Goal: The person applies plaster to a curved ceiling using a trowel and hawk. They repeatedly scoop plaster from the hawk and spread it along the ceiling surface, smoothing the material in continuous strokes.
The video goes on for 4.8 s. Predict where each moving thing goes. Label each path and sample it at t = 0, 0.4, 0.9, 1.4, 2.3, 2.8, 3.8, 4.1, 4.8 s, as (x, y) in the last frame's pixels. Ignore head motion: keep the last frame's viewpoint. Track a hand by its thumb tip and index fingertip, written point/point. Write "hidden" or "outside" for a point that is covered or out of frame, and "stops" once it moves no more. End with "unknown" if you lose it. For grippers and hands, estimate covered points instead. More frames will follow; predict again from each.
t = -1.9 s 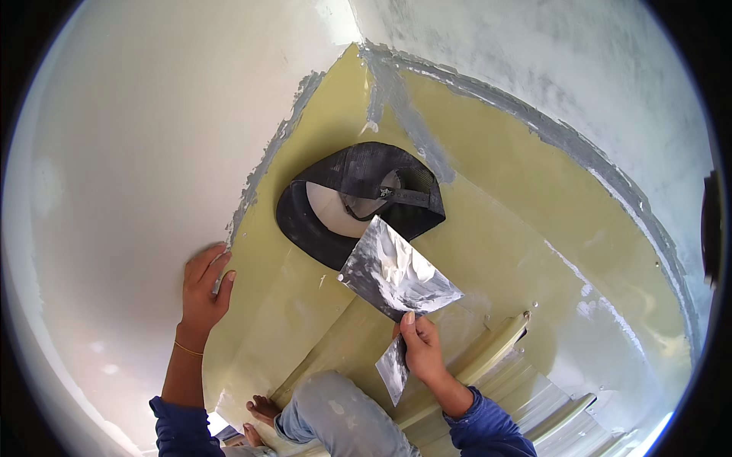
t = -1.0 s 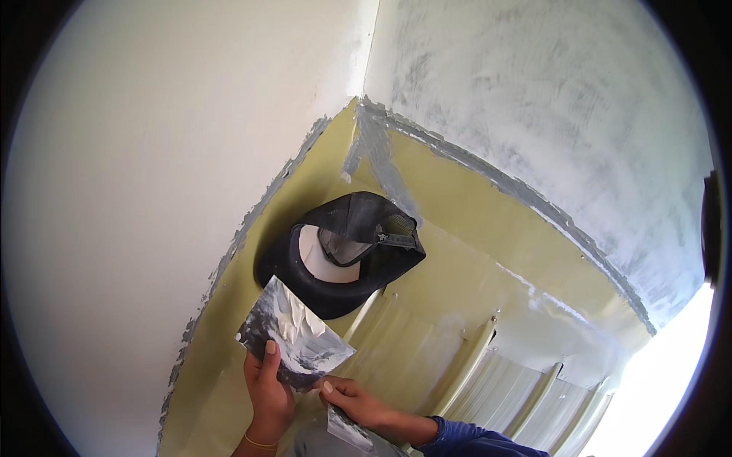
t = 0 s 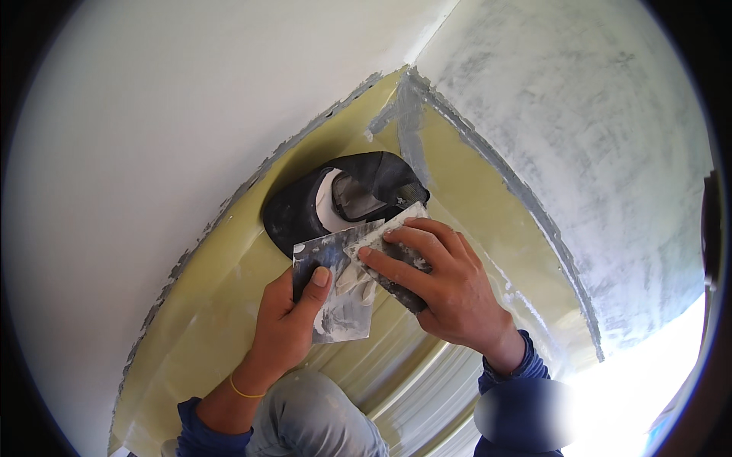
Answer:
wide metal plaster plate (hawk): (336, 283) (292, 282) (295, 303) (285, 281) (355, 361) (354, 360) (355, 361) (355, 364) (339, 330)
small metal plaster scraper: (396, 257) (401, 321) (408, 300) (362, 300) outside outside outside outside (409, 274)
left hand: (320, 269)/(329, 279) (263, 258)/(281, 256) (263, 280)/(287, 273) (247, 276)/(256, 260) (333, 352)/(337, 338) (332, 354)/(338, 340) (333, 356)/(339, 342) (328, 361)/(337, 346) (311, 313)/(333, 294)
right hand: (412, 288)/(368, 259) (406, 348)/(361, 332) (409, 322)/(373, 299) (387, 317)/(320, 307) unknown

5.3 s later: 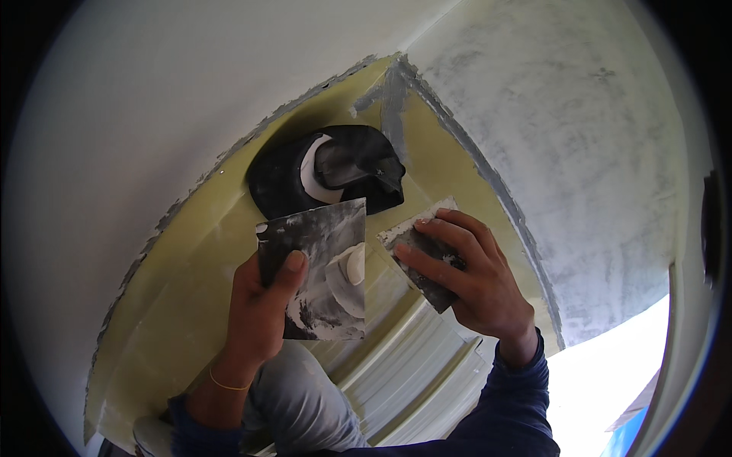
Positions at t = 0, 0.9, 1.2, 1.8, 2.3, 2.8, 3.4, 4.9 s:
wide metal plaster plate (hawk): (315, 271) (320, 325) (320, 321) (320, 323) (316, 327) (317, 321) (304, 303) (273, 331)
small metal plaster scraper: (424, 255) outside outside outside (452, 27) (414, 98) (419, 272) (413, 73)
left hand: (295, 252)/(305, 252) (305, 322)/(308, 307) (304, 319)/(307, 304) (303, 322)/(307, 307) (299, 325)/(304, 310) (295, 312)/(301, 300) (282, 283)/(291, 268) (253, 329)/(253, 323)
right hand: (436, 283)/(397, 258) outside outside outside (454, 46)/(463, 15) (428, 122)/(412, 85) (424, 298)/(397, 288) (437, 76)/(425, 61)

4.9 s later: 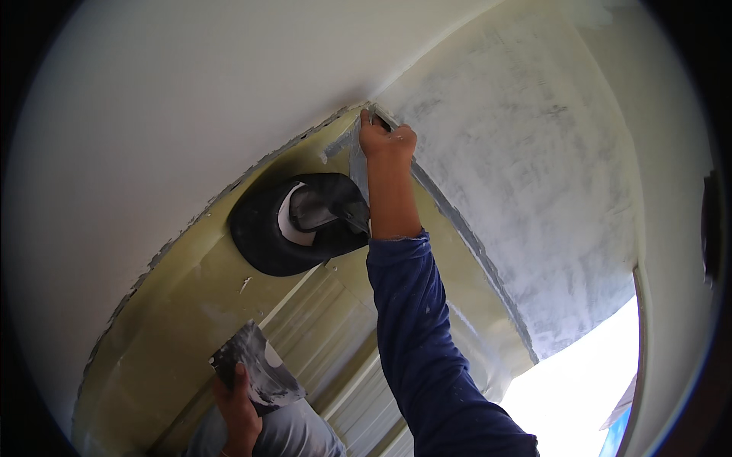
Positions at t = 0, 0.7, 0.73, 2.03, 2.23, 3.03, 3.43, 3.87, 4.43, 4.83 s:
wide metal plaster plate (hawk): (256, 367) (259, 371) (258, 370) (265, 357) (288, 343) (250, 353) (258, 368) stops
small metal plaster scraper: (380, 120) (396, 114) (397, 113) (438, 160) (343, 346) (357, 294) (389, 129) (394, 111) (401, 103) (453, 67)
left hand: (237, 365)/(235, 359) (242, 369)/(245, 371) (241, 369)/(246, 375) (241, 342)/(251, 329) (261, 326)/(277, 312) (230, 344)/(234, 329) (238, 368)/(240, 367) (239, 368)/(244, 371) stops
right hand: (402, 123)/(391, 108) (406, 111)/(398, 102) (407, 112)/(398, 103) (421, 198)/(416, 158) (355, 354)/(317, 352) (380, 303)/(336, 291) (407, 134)/(394, 121) (407, 115)/(391, 103) (411, 104)/(395, 92) (462, 68)/(445, 58)

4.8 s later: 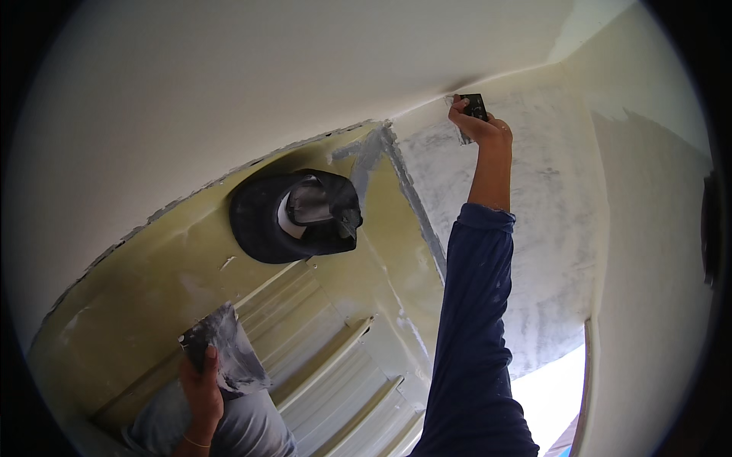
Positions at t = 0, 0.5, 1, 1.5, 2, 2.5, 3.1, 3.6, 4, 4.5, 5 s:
wide metal plaster plate (hawk): (224, 350) (263, 322) (238, 350) (242, 350) (243, 350) (242, 349) (245, 350) (234, 363) (227, 365) stops
small metal plaster scraper: (470, 112) (315, 337) (389, 161) (405, 136) (414, 127) (458, 112) (316, 347) (333, 366) (325, 345) (401, 182) (404, 144)
left hand: (207, 348)/(211, 354) (245, 303)/(258, 292) (223, 343)/(220, 327) (230, 347)/(228, 348) (231, 346)/(230, 349) (229, 345)/(226, 344) (228, 327)/(238, 317) (217, 339)/(219, 332) (217, 346)/(217, 347) (225, 368)/(221, 360) (218, 364)/(217, 368)
right hand: (478, 115)/(467, 101) (332, 340)/(304, 332) (402, 163)/(392, 154) (414, 141)/(403, 127) (424, 132)/(413, 119) (470, 117)/(456, 101) (327, 350)/(295, 351) (343, 373)/(309, 383) (346, 354)/(302, 362) (414, 186)/(406, 174) (411, 148)/(404, 136)

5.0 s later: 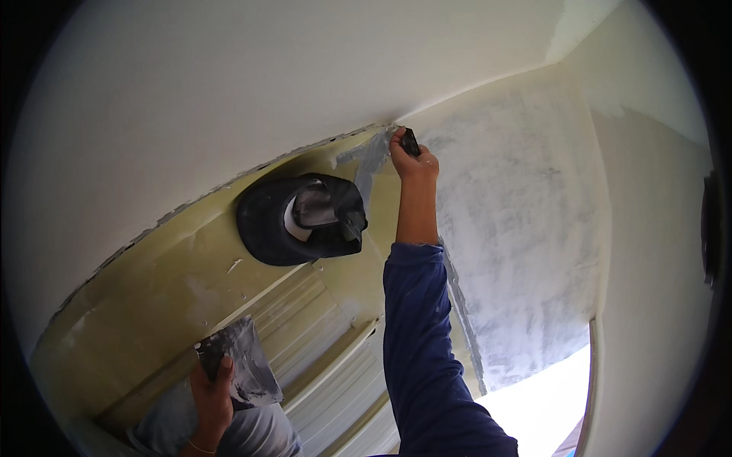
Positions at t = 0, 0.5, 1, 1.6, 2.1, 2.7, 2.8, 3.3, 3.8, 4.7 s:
wide metal plaster plate (hawk): (238, 363) (238, 363) (238, 361) (256, 335) (249, 355) (256, 358) (257, 357) (255, 356) (254, 356) (261, 331)
small metal plaster scraper: (409, 143) (414, 135) (484, 116) (330, 305) (401, 142) (413, 131) (419, 130) (470, 112) (503, 117) (468, 187)
left hand: (226, 358)/(226, 362) (226, 358)/(225, 365) (223, 357)/(221, 359) (232, 319)/(244, 301) (233, 353)/(229, 338) (241, 354)/(233, 338) (242, 354)/(234, 338) (242, 352)/(237, 342) (240, 348)/(237, 338) (241, 317)/(247, 302)
right hand: (417, 146)/(409, 135) (422, 138)/(414, 128) (493, 121)/(482, 109) (343, 323)/(312, 303) (411, 144)/(401, 132) (420, 134)/(410, 121) (426, 132)/(416, 119) (476, 116)/(469, 103) (510, 123)/(498, 110) (468, 207)/(470, 171)

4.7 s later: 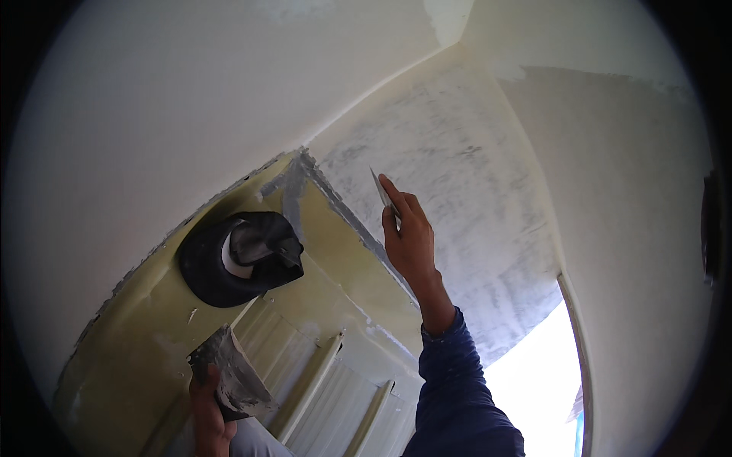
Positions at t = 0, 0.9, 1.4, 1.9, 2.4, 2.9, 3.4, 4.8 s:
wide metal plaster plate (hawk): (230, 375) (226, 377) (225, 378) (225, 379) (224, 379) (243, 381) (212, 406) outside
small metal plaster scraper: (383, 194) (453, 59) (454, 56) (425, 73) (323, 153) (298, 331) (303, 348) (208, 376)
right hand: (389, 212)/(381, 178) (447, 76)/(460, 54) (448, 72)/(464, 52) (426, 90)/(434, 71) (328, 168)/(332, 141) (305, 346)/(277, 335) (317, 362)/(301, 336) (225, 371)/(204, 364)

